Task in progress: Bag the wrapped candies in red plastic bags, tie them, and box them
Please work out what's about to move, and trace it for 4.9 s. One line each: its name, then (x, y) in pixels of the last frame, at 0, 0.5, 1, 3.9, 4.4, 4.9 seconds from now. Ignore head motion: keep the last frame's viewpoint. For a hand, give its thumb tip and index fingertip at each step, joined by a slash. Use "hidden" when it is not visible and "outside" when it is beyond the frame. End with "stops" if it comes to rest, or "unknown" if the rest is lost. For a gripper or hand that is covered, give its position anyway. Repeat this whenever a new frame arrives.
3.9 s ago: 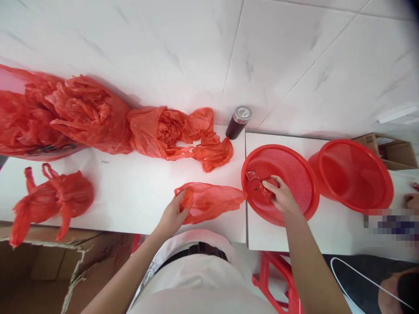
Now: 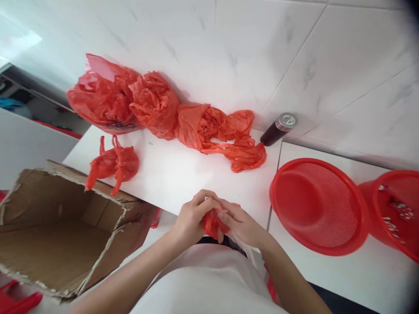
red plastic bag: (211, 222) (206, 198) (200, 198) (132, 169) stops
red mesh basket: (396, 212) (396, 212) (396, 212) (259, 209) (297, 206) (298, 204)
left hand: (211, 212)/(220, 213) (182, 205)/(189, 208) (185, 210)/(195, 201) unknown
right hand: (217, 210)/(204, 206) (248, 197)/(249, 205) (222, 200)/(223, 207) (283, 266)/(285, 258) (283, 243)/(294, 238) (247, 163)/(242, 162)

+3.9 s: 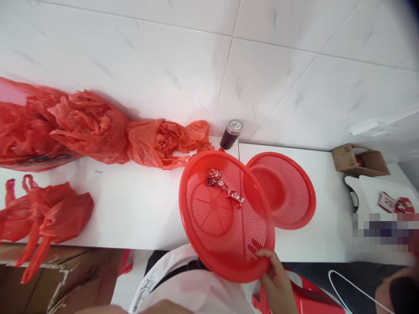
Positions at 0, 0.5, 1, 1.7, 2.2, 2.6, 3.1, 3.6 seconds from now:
red plastic bag: (209, 164) (209, 164) (208, 161) (203, 179) (234, 157) (219, 181) (199, 197) (185, 203)
red plastic bag: hidden hidden hidden (195, 166) (195, 154) (195, 143) stops
red mesh basket: (227, 215) (258, 199) (254, 194) stops
right hand: (256, 265)/(257, 255) (254, 240)/(264, 230) (210, 172)/(206, 171) (213, 169)/(210, 164) (247, 151)/(249, 142) (235, 176)/(237, 165) (205, 204)/(198, 195) (214, 206)/(203, 192)

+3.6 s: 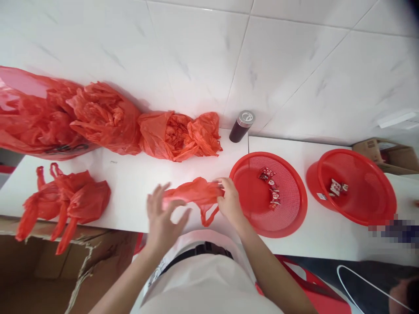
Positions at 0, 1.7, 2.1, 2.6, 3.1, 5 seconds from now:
red plastic bag: (195, 194) (210, 200) (208, 195) (211, 197) (210, 195) (202, 201)
handful of wrapped candies: (271, 187) (269, 176) (260, 173) (256, 170) (261, 169) (198, 196)
left hand: (184, 206)/(180, 203) (181, 204)/(185, 198) (178, 198)/(179, 197) (181, 201)/(177, 203) (188, 205)/(183, 208) (182, 206)/(180, 204)
right hand: (223, 198)/(213, 184) (265, 173)/(280, 176) (256, 169)/(262, 168) (255, 167)/(260, 168) (257, 161)/(254, 161) unknown

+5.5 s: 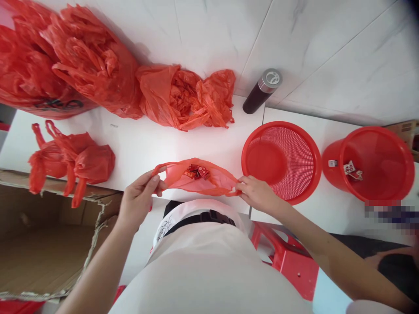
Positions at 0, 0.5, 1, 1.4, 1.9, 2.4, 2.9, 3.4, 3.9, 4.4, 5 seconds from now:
red plastic bag: (198, 177) (201, 191) (171, 194) (166, 186) (165, 190) (165, 190) (174, 179) (142, 165) (117, 146) stops
red plastic bag: (215, 101) (215, 101) (215, 101) (215, 101) (215, 101) (215, 101) (215, 101) (215, 101) (221, 123) (191, 163) (187, 172)
handful of wrapped candies: (197, 172) (206, 195) hidden hidden hidden hidden hidden hidden hidden hidden hidden
left hand: (158, 176)/(163, 171) (140, 204)/(142, 209) (183, 216)/(188, 207) (150, 182)/(157, 198) (157, 193)/(164, 201) (152, 189)/(165, 180) (150, 181)/(153, 170) (125, 167)/(124, 159) (181, 166)/(171, 144) (191, 173)/(187, 149) (148, 166)/(147, 162)
right hand: (240, 192)/(238, 193) (260, 184)/(247, 180) (157, 218)/(145, 214) (172, 201)/(170, 207) (156, 203)/(151, 202) (165, 186)/(166, 196) (197, 168)/(197, 175) (219, 133)/(218, 131) (206, 133)/(210, 129) (191, 158)/(194, 160) (210, 183)/(206, 165)

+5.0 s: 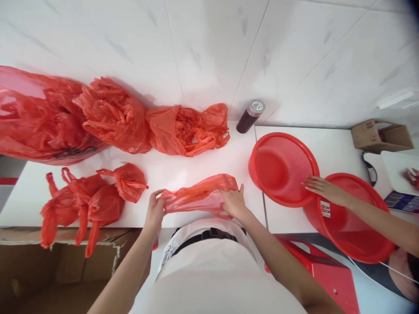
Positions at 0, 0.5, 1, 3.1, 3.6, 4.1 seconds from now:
red plastic bag: (200, 195) (214, 197) (209, 184) (207, 180) (208, 184) (207, 179)
red mesh basket with sticker: (354, 218) (354, 218) (308, 194) (294, 179) stops
handful of wrapped candies: hidden hidden (281, 175) (271, 164) (271, 161) (264, 164)
left hand: (168, 195)/(166, 192) (188, 199)/(194, 192) (194, 186)/(195, 184) (192, 180)/(182, 176) (193, 200)/(186, 195) (185, 187)/(189, 187)
right hand: (225, 202)/(217, 185) (241, 199)/(238, 190) (269, 184)/(276, 177) (264, 168)/(264, 162) (264, 162)/(269, 157) (264, 162)/(264, 160)

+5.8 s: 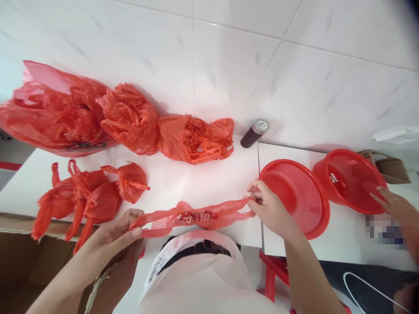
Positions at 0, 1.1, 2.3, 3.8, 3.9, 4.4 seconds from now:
red plastic bag: (198, 217) (197, 211) (187, 206) (193, 203) stops
left hand: (143, 234)/(144, 222) (200, 214)/(205, 224) (165, 214)/(168, 207) (185, 200)/(187, 198) (186, 199)/(187, 197) (183, 202)/(188, 196)
right hand: (246, 203)/(248, 199) (208, 237)/(206, 234) (212, 202)/(212, 199) (205, 197)/(204, 197) stops

